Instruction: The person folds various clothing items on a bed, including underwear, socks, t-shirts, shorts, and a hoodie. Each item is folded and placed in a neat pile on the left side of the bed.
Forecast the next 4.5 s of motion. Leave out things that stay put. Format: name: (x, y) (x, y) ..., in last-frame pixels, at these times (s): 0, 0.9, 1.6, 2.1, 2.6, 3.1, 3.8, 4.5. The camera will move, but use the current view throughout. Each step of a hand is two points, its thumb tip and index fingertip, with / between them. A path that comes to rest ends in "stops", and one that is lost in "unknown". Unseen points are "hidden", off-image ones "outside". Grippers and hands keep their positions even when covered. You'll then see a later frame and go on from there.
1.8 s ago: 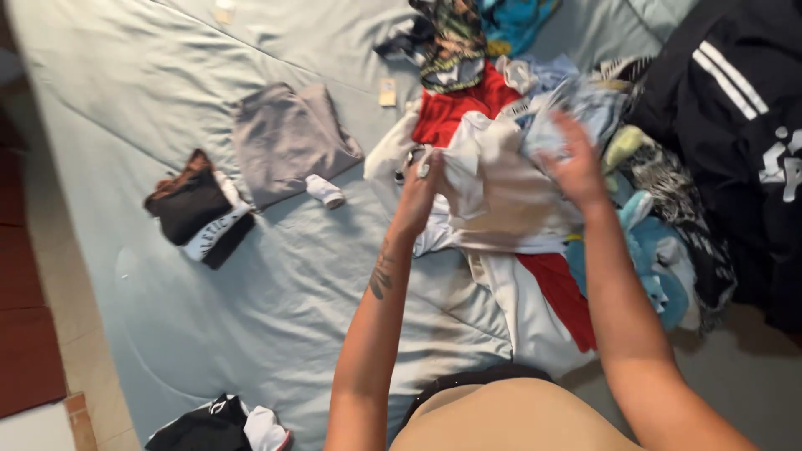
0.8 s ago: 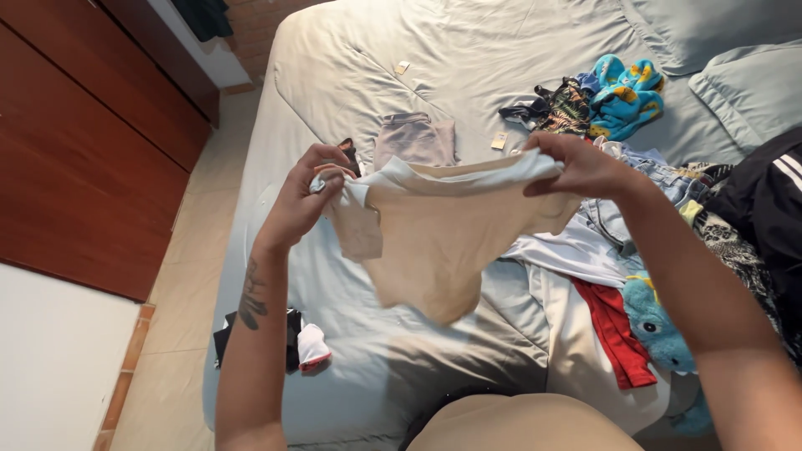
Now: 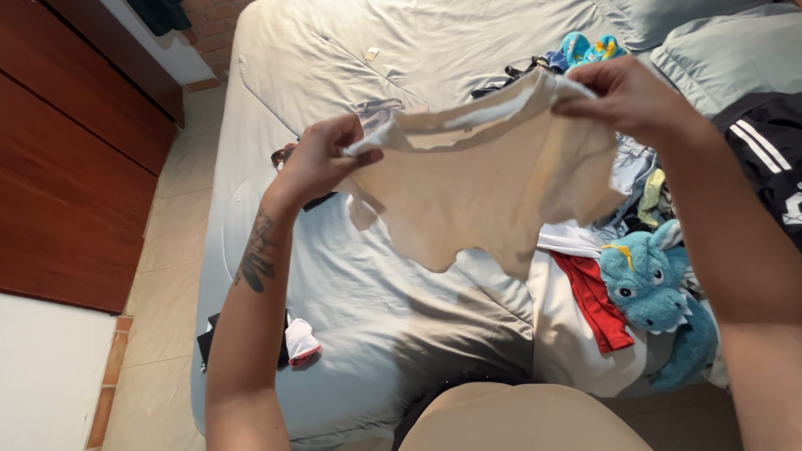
cream t-shirt: (482, 182) (568, 196) (429, 246) (414, 261) (426, 266) (432, 254) (427, 254) (426, 251)
left hand: (381, 158)/(356, 155) (423, 111)/(426, 106) (347, 259)/(341, 249) (377, 323)/(374, 338) (378, 353)/(383, 367) (358, 287)/(366, 290) (390, 304)/(376, 283) (355, 222)/(336, 227)
right hand: (558, 112)/(549, 98) (684, 183)/(681, 167) (404, 323)/(403, 313) (513, 276)/(515, 288) (524, 294)/(533, 290) (523, 260)/(522, 260) (470, 282)/(472, 263) (479, 209)/(483, 203)

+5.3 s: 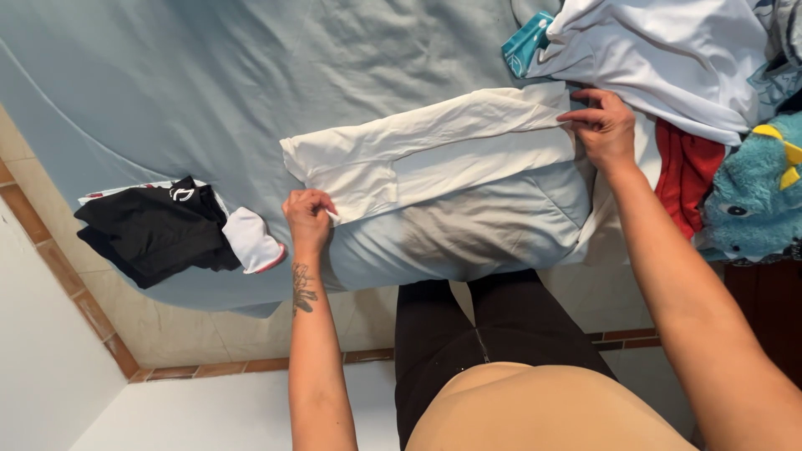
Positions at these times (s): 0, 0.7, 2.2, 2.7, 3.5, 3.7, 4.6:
cream t-shirt: (432, 150) (437, 150) (432, 149) (420, 148) (361, 170) (335, 179) (416, 192)
left hand: (325, 203)/(336, 213) (396, 169)/(360, 132) (397, 168)/(357, 131) (399, 170)/(365, 139) (311, 198)/(287, 196) (279, 203)/(323, 184) (396, 205)/(392, 207)
right hand: (563, 123)/(559, 116) (511, 122)/(520, 84) (473, 124)/(478, 85) (514, 123)/(521, 100) (396, 162)/(411, 134) (362, 226)/(367, 206) (442, 232)/(442, 206)

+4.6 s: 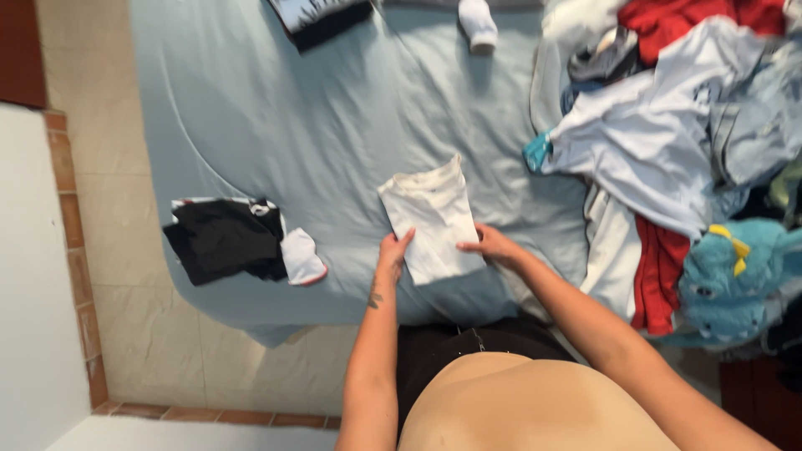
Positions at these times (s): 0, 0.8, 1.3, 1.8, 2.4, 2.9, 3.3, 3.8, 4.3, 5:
cream t-shirt: (432, 223) outside outside outside outside outside outside outside outside hidden
white t-shirt with green print: (658, 125) (658, 125) (658, 125) (667, 86) outside outside (526, 404) outside (479, 434) (489, 268)
left hand: (417, 226)/(409, 230) outside (464, 108)/(454, 95) (496, 117)/(496, 102) (618, 204)/(668, 157) (579, 332)/(645, 245) (138, 343)/(111, 306) outside (310, 245)/(308, 235) (355, 230)/(345, 220)
right hand: (456, 250)/(458, 232) (369, 1)/outside (503, 139)/(505, 124) (551, 152)/(559, 138) (674, 255)/(705, 213) (613, 218)/(619, 203) outside outside (712, 220)/(716, 202) (579, 231)/(578, 223)

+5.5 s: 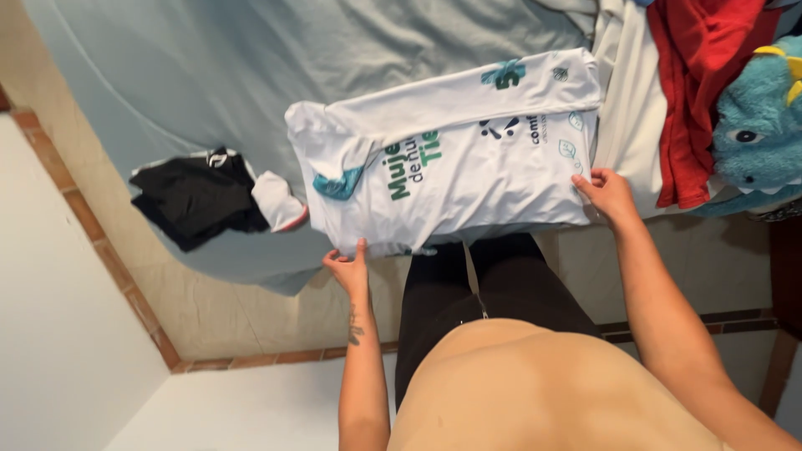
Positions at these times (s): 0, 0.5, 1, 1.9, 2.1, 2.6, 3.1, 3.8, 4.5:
white t-shirt with green print: (445, 163) (464, 177) (462, 164) (452, 158) (451, 152) (420, 155) (411, 154) (358, 162) (347, 166)
left hand: (363, 238)/(334, 249) (379, 279)/(379, 285) (368, 242)/(374, 245) (406, 203)/(401, 191) (432, 204)/(428, 190) (427, 208)/(427, 195) (441, 208)/(438, 195) (339, 219)/(348, 221) (331, 213)/(343, 203)
right hand: (575, 175)/(589, 173) (611, 214)/(615, 215) (641, 169)/(638, 156) (580, 119)/(603, 110) (585, 103)/(595, 111) (490, 131)/(495, 118) (505, 138)/(519, 125) (324, 222)/(321, 171) (377, 249)/(372, 235)

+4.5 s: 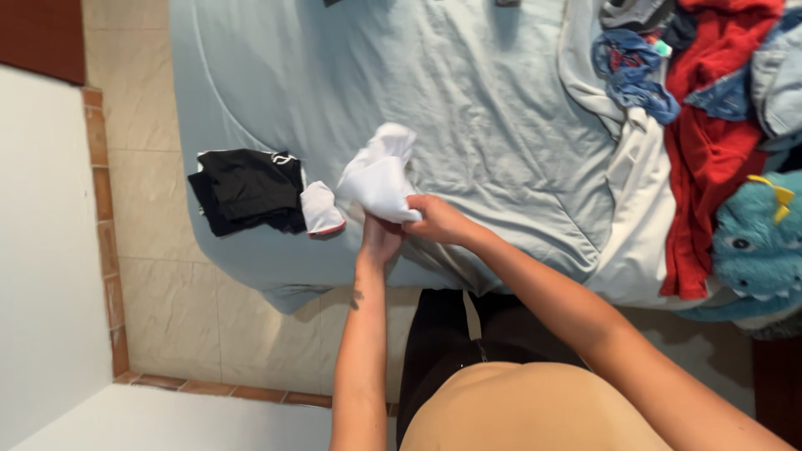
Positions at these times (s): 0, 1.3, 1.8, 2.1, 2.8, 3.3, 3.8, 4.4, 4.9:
white t-shirt with green print: (380, 175) (456, 186) (447, 140) outside outside stops
red patterned boxer briefs: (633, 18) (633, 18) (633, 18) (633, 18) (633, 18) outside (557, 31) (444, 105) (426, 214)
blue patterned underwear: (637, 83) (637, 83) (637, 83) (637, 83) (637, 83) (580, 51) (524, 86) (633, 84) (633, 84)
left hand: (360, 204)/(368, 203) (415, 196)/(409, 205) (420, 104)/(413, 108) outside (492, 73)/(483, 50) (490, 72)/(486, 50) (513, 120)/(509, 91) (439, 105)/(433, 94) (461, 225)/(450, 175)
right hand: (404, 232)/(402, 219) (506, 195)/(507, 199) (491, 117)/(490, 115) outside (556, 86)/(557, 78) (556, 84)/(574, 75) (512, 116)/(504, 105) (504, 135)/(506, 92) (475, 196)/(470, 184)

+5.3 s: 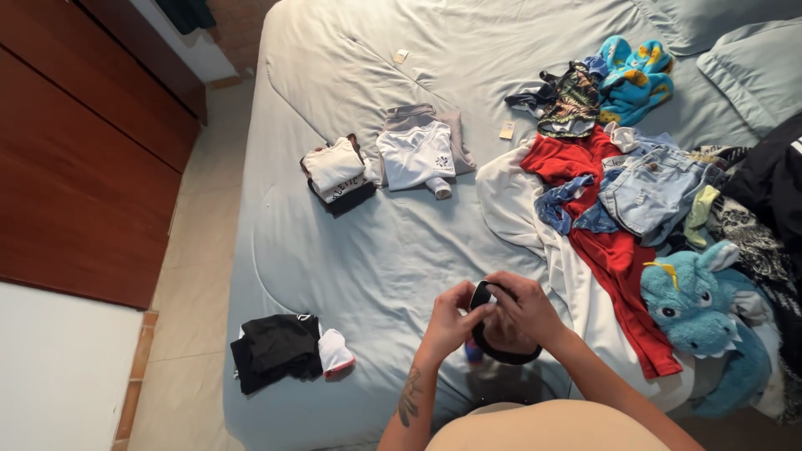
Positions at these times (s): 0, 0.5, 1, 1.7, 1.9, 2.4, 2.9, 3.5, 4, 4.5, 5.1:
red patterned boxer briefs: (501, 332) (475, 291) (473, 264) (483, 266) (481, 274) (476, 270) (461, 302) (461, 310) (422, 317) (274, 345) (300, 335)
left hand: (498, 310)/(484, 305) (415, 284)/(412, 250) (425, 258)/(420, 236) (421, 230)/(418, 249) (476, 242)/(476, 225) (468, 281)/(453, 253) (457, 329)/(453, 331) (437, 308)/(434, 314) (410, 313)/(404, 319) (260, 344)/(244, 340) (358, 325)/(346, 309)
right hand: (489, 288)/(484, 284) (547, 281)/(528, 258) (519, 235)/(514, 210) (522, 210)/(529, 228) (490, 230)/(502, 250) (493, 251)/(491, 250) (495, 338)/(477, 333) (480, 311)/(487, 303) (436, 317)/(442, 321) (311, 363)/(311, 358) (425, 330)/(418, 332)

